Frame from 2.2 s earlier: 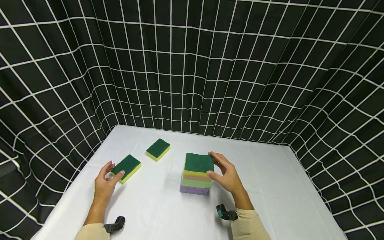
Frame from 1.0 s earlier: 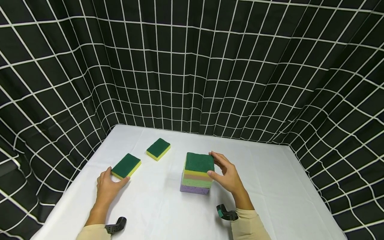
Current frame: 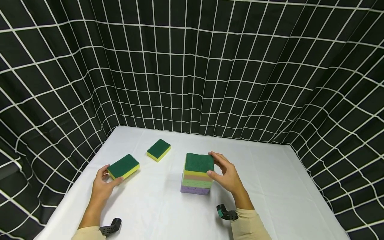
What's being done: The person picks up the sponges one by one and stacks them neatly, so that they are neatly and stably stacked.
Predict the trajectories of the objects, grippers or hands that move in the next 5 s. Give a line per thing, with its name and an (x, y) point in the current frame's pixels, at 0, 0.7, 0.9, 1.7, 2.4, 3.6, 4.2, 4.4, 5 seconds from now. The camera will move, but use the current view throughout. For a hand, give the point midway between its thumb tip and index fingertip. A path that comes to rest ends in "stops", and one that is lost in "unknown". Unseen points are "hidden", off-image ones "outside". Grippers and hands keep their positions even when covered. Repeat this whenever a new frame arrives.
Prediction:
green and yellow sponge: (124, 167) (130, 153) (133, 149) (164, 144) (190, 151) (200, 158) stops
left hand: (118, 172) (122, 156) (126, 152) (155, 146) (182, 150) (194, 155) stops

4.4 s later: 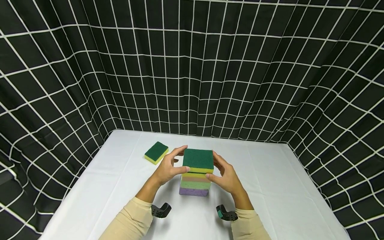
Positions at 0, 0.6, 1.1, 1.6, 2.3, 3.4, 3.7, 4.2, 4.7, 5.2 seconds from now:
left hand: (192, 157) (192, 157) (191, 158) (191, 157) (191, 157) (178, 146) (167, 141) (144, 132) (137, 137) (142, 145)
right hand: (212, 163) (213, 163) (214, 163) (214, 163) (218, 156) (212, 156) stops

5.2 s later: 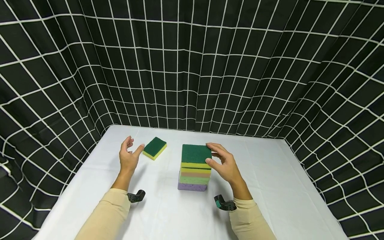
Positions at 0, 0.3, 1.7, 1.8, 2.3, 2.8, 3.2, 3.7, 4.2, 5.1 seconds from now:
green and yellow sponge: (155, 147) (155, 147) (154, 148) (154, 148) (149, 148) (149, 140) (154, 133) (161, 131) (170, 135) (197, 148)
left hand: (140, 141) (144, 145) (153, 152) (153, 152) (146, 151) (145, 143) (147, 136) (152, 134) (161, 135) (188, 144)

